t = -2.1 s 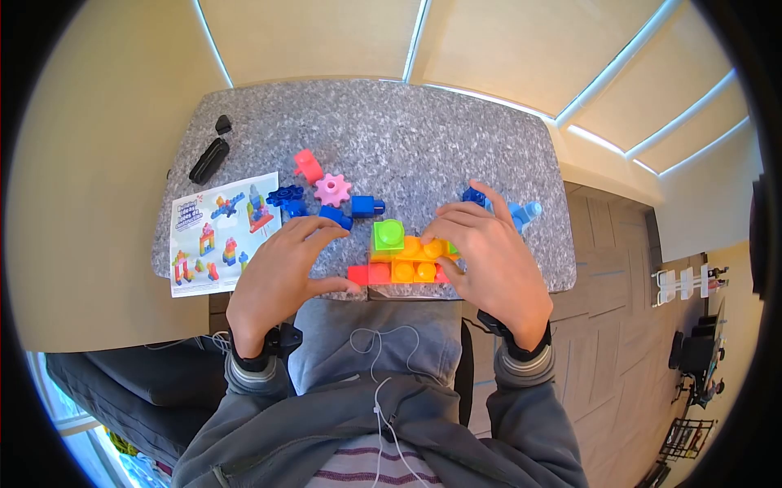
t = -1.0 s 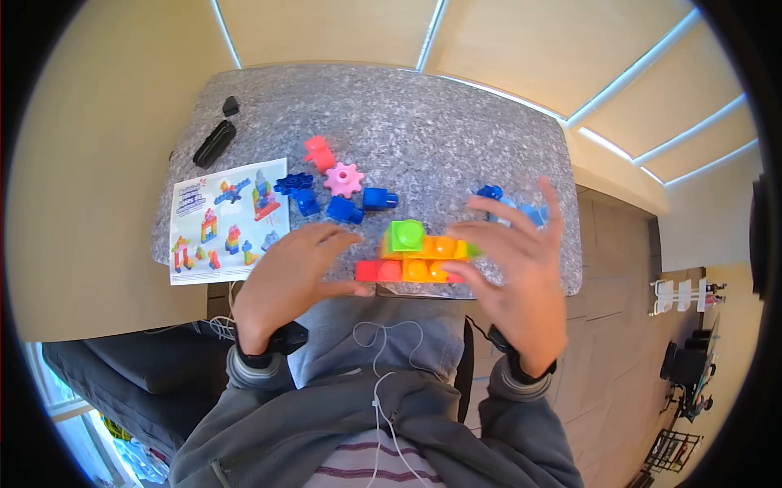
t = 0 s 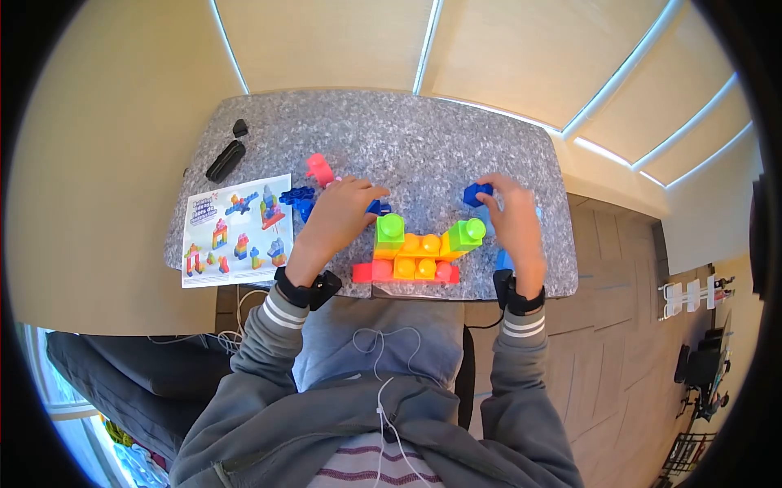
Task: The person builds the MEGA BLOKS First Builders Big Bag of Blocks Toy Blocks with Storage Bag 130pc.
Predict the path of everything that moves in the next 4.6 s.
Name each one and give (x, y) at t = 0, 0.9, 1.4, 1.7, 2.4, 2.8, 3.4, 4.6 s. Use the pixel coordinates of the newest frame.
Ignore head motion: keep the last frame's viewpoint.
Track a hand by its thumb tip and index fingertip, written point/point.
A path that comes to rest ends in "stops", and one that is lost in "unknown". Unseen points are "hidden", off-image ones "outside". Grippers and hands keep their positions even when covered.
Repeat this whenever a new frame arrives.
dark blue single block: (379, 207) (421, 238) (415, 241) stops
dark blue single block: (477, 195) (437, 237) stops
dark blue single block: (341, 216) (341, 216) (341, 216) (343, 223) (414, 232) (515, 197) (455, 226) (462, 234)
dark blue single block: (303, 210) (303, 210) (303, 210) (322, 215) (380, 229) (438, 204) (439, 228) (438, 233)
left hand: (368, 212)/(381, 189) (402, 247)/(410, 222) (322, 228)/(322, 191) (334, 244)/(342, 205) (383, 254)/(402, 188) (409, 215)/(442, 166) (413, 233)/(423, 214) (400, 256)/(416, 206)
right hand: (481, 193)/(482, 178) (438, 241)/(435, 202) (438, 247)/(449, 206) (435, 254)/(445, 221) (411, 278)/(412, 234) (531, 209)/(542, 178) (451, 239)/(452, 184) (496, 239)/(510, 213)

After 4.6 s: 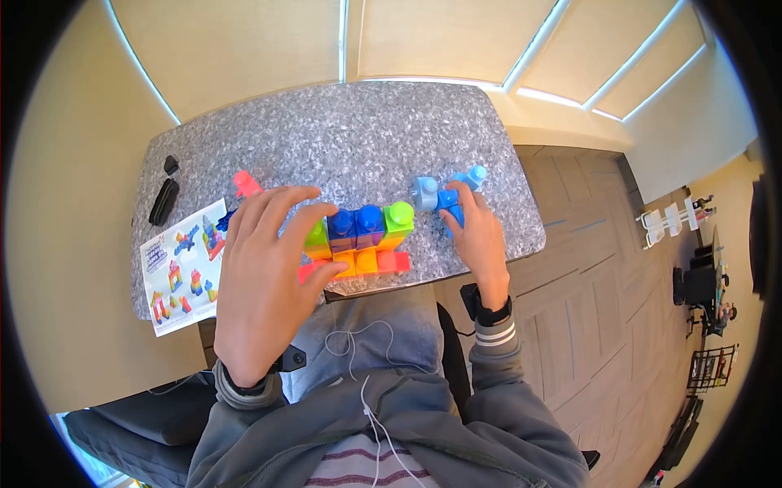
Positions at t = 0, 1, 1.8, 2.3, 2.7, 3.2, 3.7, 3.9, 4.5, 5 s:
medium blue single block: (455, 216) (392, 196) (371, 212) (371, 212) (371, 212) (371, 212) (371, 212) (371, 212) hidden hidden
medium blue single block: (447, 199) (322, 195) (336, 218) (336, 218) (336, 218) (336, 218) (336, 218) (336, 218) hidden hidden
light blue wide curved block: (459, 184) (459, 184) (459, 184) (457, 192) (457, 212) (324, 266) (338, 176) (343, 162) (362, 196) (359, 204)
light blue single block: (474, 176) (474, 176) (474, 176) (477, 176) (497, 198) (529, 230) (513, 228) (514, 228) (503, 217) (490, 193)
left hand: (327, 262)/(326, 207) (326, 210)/(316, 162) (336, 266)/(306, 180) (318, 260)/(296, 204) (309, 267)/(271, 232) (339, 278)/(313, 228) (334, 195)/(311, 133) (335, 184)/(298, 117) (356, 216)/(361, 157) (361, 239)/(335, 151)
right hand: (442, 212)/(451, 182) (373, 219)/(384, 164) (445, 184)/(473, 138) (464, 191)/(479, 176) (477, 221)/(492, 176) (496, 253)/(528, 205) (483, 238)/(507, 172) (480, 241)/(486, 195) (471, 234)/(484, 180) (462, 220)/(493, 153)

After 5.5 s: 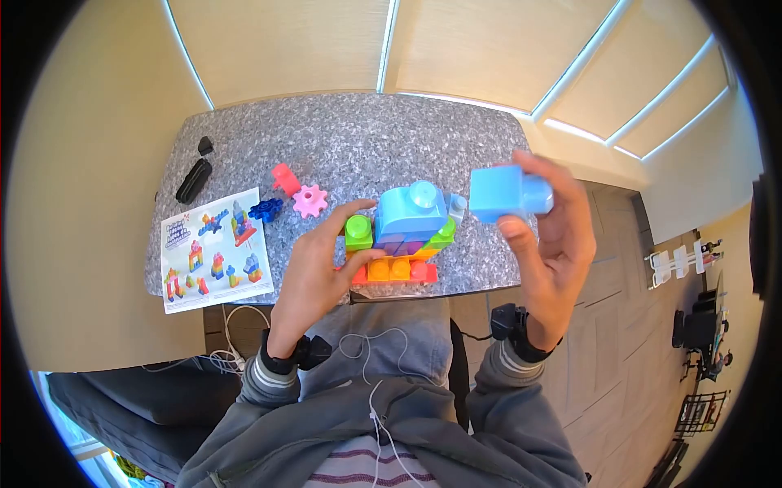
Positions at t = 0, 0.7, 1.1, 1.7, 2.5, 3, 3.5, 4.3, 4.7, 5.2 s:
red, orange and green block structure: (396, 257) (396, 257) (363, 236) (369, 239) (366, 233) stops
light blue wide curved block: (411, 207) (411, 207) (365, 177) (376, 185) (364, 184) stops
light blue single block: (507, 194) (426, 185) (369, 144) (389, 155) (377, 158) stops
light blue axle block: (456, 206) (456, 206) (456, 206) (454, 221) (454, 226) (455, 227) (432, 260) (335, 252) stops
coral red axle block: (286, 179) (286, 179) (286, 179) (286, 179) (291, 190) (300, 191) (282, 218) (304, 237) (305, 287) (394, 259)
left hand: (381, 251)/(367, 201) (380, 248)/(366, 194) (340, 225)/(324, 172) (355, 258)/(320, 189) (288, 190)/(282, 171) (301, 196)/(293, 174) (281, 211)/(268, 207) (301, 229)/(299, 223) (318, 308)/(303, 256) (289, 228)/(288, 202)
right hand: (482, 221)/(512, 157) (427, 218)/(440, 139) (463, 215)/(474, 178) (458, 234)/(456, 201) (458, 238)/(459, 207) (458, 238)/(459, 210) (438, 270)/(459, 227) (358, 267)/(346, 235) (344, 327)/(349, 269) (396, 272)/(408, 244)

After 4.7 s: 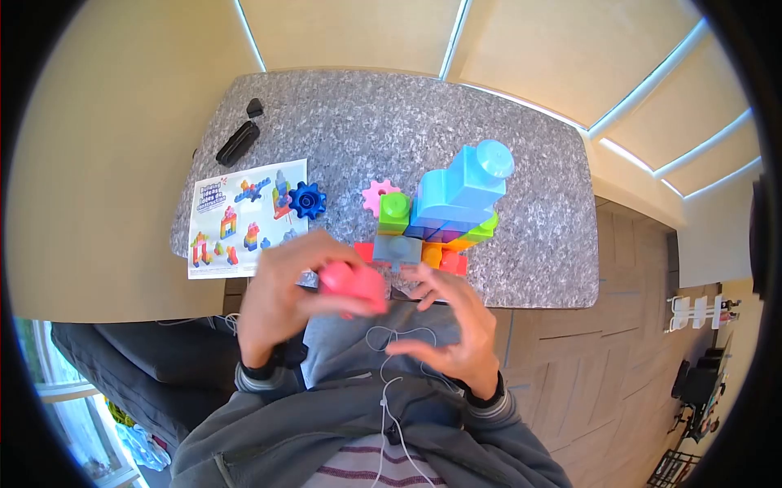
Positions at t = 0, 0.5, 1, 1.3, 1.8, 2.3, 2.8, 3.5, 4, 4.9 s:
red, orange and green block structure: (434, 239) (434, 239) (434, 239) (434, 239) (434, 239) (434, 239) (423, 224) (418, 222) (416, 212) (423, 219)
dark blue single block: (422, 233) (422, 233) (422, 233) (422, 233) (422, 233) (422, 233) (407, 219) (402, 217) (400, 209) (410, 212)
dark blue single block: (446, 235) (446, 235) (446, 235) (446, 235) (446, 235) (446, 235) (432, 226) (426, 223) (425, 217) (432, 226)
dark blue single block: (453, 226) (453, 226) (453, 226) (453, 226) (453, 226) (453, 226) (440, 215) hidden hidden (442, 216)
dark blue single block: (426, 222) (426, 222) (426, 222) (426, 222) (426, 222) (426, 222) (411, 207) hidden hidden (417, 199)
medium blue single block: (462, 215) (462, 215) (462, 215) (462, 215) (462, 215) (462, 215) (448, 202) hidden hidden (455, 203)
medium blue single block: (430, 210) (430, 210) (430, 210) (430, 210) (430, 210) (430, 210) (415, 193) hidden hidden (425, 182)
light blue wide curved block: (448, 193) (448, 193) (448, 193) (448, 193) (448, 193) (448, 193) (437, 176) (428, 175) (427, 166) (448, 176)
light blue single block: (480, 172) (480, 172) (480, 172) (480, 172) (480, 172) (480, 172) (461, 153) (452, 146) (451, 136) (475, 149)
light blue axle block: (397, 250) (397, 250) (397, 250) (397, 250) (397, 250) (397, 250) (385, 237) (380, 234) (377, 228) (383, 223)
coral red axle block: (354, 287) (448, 265) (444, 258) (443, 256) (440, 252) (438, 252) (433, 250) (428, 244) (421, 235) (423, 248)
dark blue gear: (307, 200) (307, 200) (307, 200) (307, 200) (307, 200) (308, 199) (309, 201) (303, 199) (344, 174) (345, 254)
left hand: (362, 309)/(357, 252) (342, 215)/(346, 187) (329, 238)/(332, 202) (279, 204)/(271, 168) (306, 210)/(300, 173) (306, 200)/(301, 174) (305, 199)/(300, 180) (299, 189)/(301, 175) (324, 156)/(337, 150) (323, 250)/(331, 232)
right hand: (387, 333)/(407, 275) (446, 279)/(466, 253) (446, 268)/(461, 257) (445, 267)/(461, 249) (447, 267)/(462, 245) (441, 267)/(458, 241) (426, 272)/(425, 251) (421, 258)/(422, 241) (416, 251)/(410, 233) (415, 259)/(451, 221)

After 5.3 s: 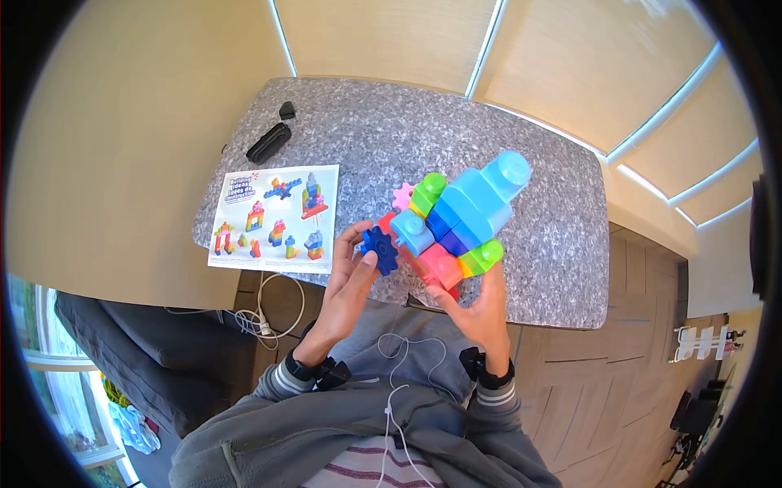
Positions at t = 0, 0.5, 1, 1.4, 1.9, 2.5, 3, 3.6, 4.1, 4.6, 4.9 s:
red, orange and green block structure: (448, 233) (443, 237) (444, 238) (443, 238) (445, 237) (447, 236) (491, 242) (508, 235) stops
dark blue single block: (439, 224) (434, 229) (432, 230) (432, 231) (434, 231) (437, 230) (489, 232) (506, 222) stops
dark blue single block: (455, 243) (448, 247) (447, 249) (445, 250) (447, 250) (449, 250) (499, 254) (513, 244) stops
dark blue single block: (466, 234) hidden hidden hidden hidden hidden (515, 248) (528, 238) stops
dark blue single block: (448, 213) hidden hidden hidden hidden hidden (505, 224) (522, 213) stops
medium blue single block: (479, 226) hidden hidden hidden hidden hidden (532, 241) (545, 230) stops
medium blue single block: (458, 200) hidden hidden hidden hidden hidden (521, 214) (538, 203) stops
light blue wide curved block: (481, 198) (475, 205) (475, 204) (472, 207) (471, 208) (480, 206) (544, 215) (562, 206) stops
light blue single block: (506, 176) (499, 181) (500, 180) (497, 183) (496, 184) (505, 184) (573, 200) (589, 190) stops
light blue axle block: (411, 232) (408, 231) (410, 231) (410, 230) (414, 229) (416, 229) (464, 232) (486, 219) stops
coral red axle block: (439, 266) (431, 270) (431, 270) (430, 270) (433, 271) (435, 268) (480, 272) (488, 260) stops
dark blue gear: (379, 250) (383, 249) (380, 248) (381, 247) (389, 241) (395, 235) (446, 239) (464, 221) stops
pink gear: (403, 196) (403, 196) (403, 196) (403, 196) (403, 196) (403, 196) (414, 198) (436, 246) (467, 270) stops
left hand: (367, 248)/(369, 221) (392, 261)/(378, 224) (397, 262)/(373, 225) (398, 262)/(373, 229) (407, 258)/(385, 219) (395, 261)/(403, 248) (404, 209)/(409, 183) (435, 264)/(431, 235) (463, 285)/(462, 256) (463, 283)/(465, 252) (465, 280)/(462, 258)
right hand: (429, 283)/(466, 241) (424, 289)/(442, 238) (422, 288)/(442, 238) (423, 290)/(442, 236) (421, 291)/(444, 232) (424, 286)/(446, 237) (467, 286)/(489, 259) (491, 269)/(500, 245) (488, 269)/(497, 246) stops

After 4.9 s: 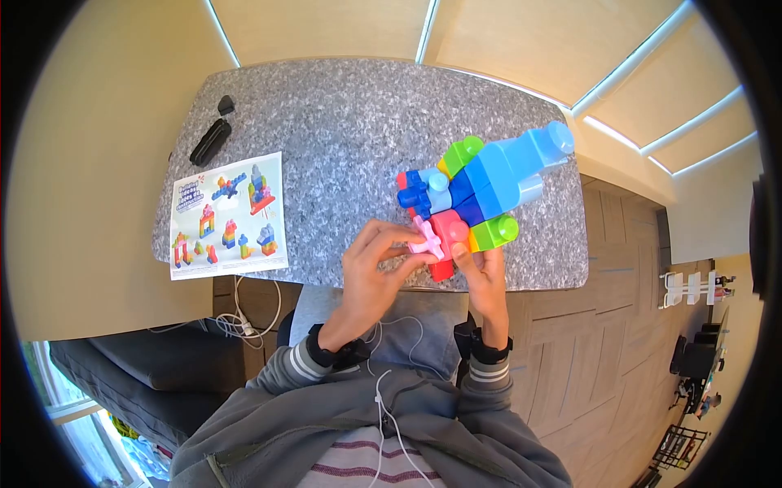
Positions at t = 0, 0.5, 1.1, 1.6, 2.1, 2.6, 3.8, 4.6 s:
red, orange and green block structure: (464, 200) (463, 200) (462, 201) (460, 202) (460, 200) (457, 192) (460, 182) (442, 185)
dark blue single block: (461, 188) (459, 188) (456, 190) (455, 192) (456, 190) (453, 181) (453, 175) (434, 179)
dark blue single block: (470, 210) (468, 211) (465, 213) (465, 214) (466, 212) (467, 202) (472, 190) (454, 193)
dark blue single block: (486, 203) (484, 203) (480, 205) (478, 205) (480, 203) (482, 190) (485, 177) (465, 180)
dark blue single block: (477, 176) (474, 176) (469, 177) (466, 179) (469, 176) (465, 168) (466, 158) (442, 165)
medium blue single block: (505, 192) (501, 194) (496, 195) (495, 196) (496, 194) (498, 177) (502, 161) (478, 166)
medium blue single block: (492, 162) (490, 163) (484, 163) (481, 165) (484, 162) (479, 154) (479, 143) (451, 150)
light blue wide curved block: (520, 165) (518, 165) (511, 166) (509, 167) (511, 165) (507, 151) (508, 139) (478, 140)
light blue single block: (550, 144) (547, 144) (539, 143) (537, 144) (539, 143) (533, 130) (535, 120) (502, 119)
light blue axle block: (435, 189) (433, 191) (432, 189) (430, 191) (431, 190) (425, 187) (424, 183) (406, 194)
coral red axle block: (450, 231) (445, 233) (445, 232) (447, 232) (448, 231) (452, 224) (459, 214) (447, 216)
dark blue gear: (413, 194) (411, 196) (410, 195) (408, 196) (408, 196) (408, 198) (411, 197) (398, 211)
pink gear: (428, 239) (417, 242) (422, 242) (432, 241) (434, 241) (438, 238) (448, 231) (442, 235)
left hand: (427, 255)/(420, 233) (401, 249)/(408, 238) (407, 249)/(412, 236) (422, 253)/(423, 237) (425, 253)/(425, 237) (407, 240)/(387, 207) (410, 226)/(405, 214) (369, 221)/(356, 200)
right hand: (450, 243)/(454, 216) (449, 243)/(455, 217) (444, 244)/(456, 215) (442, 247)/(454, 218) (451, 242)/(456, 213) (459, 230)/(469, 195) (471, 218)/(471, 193) (462, 228)/(466, 200)

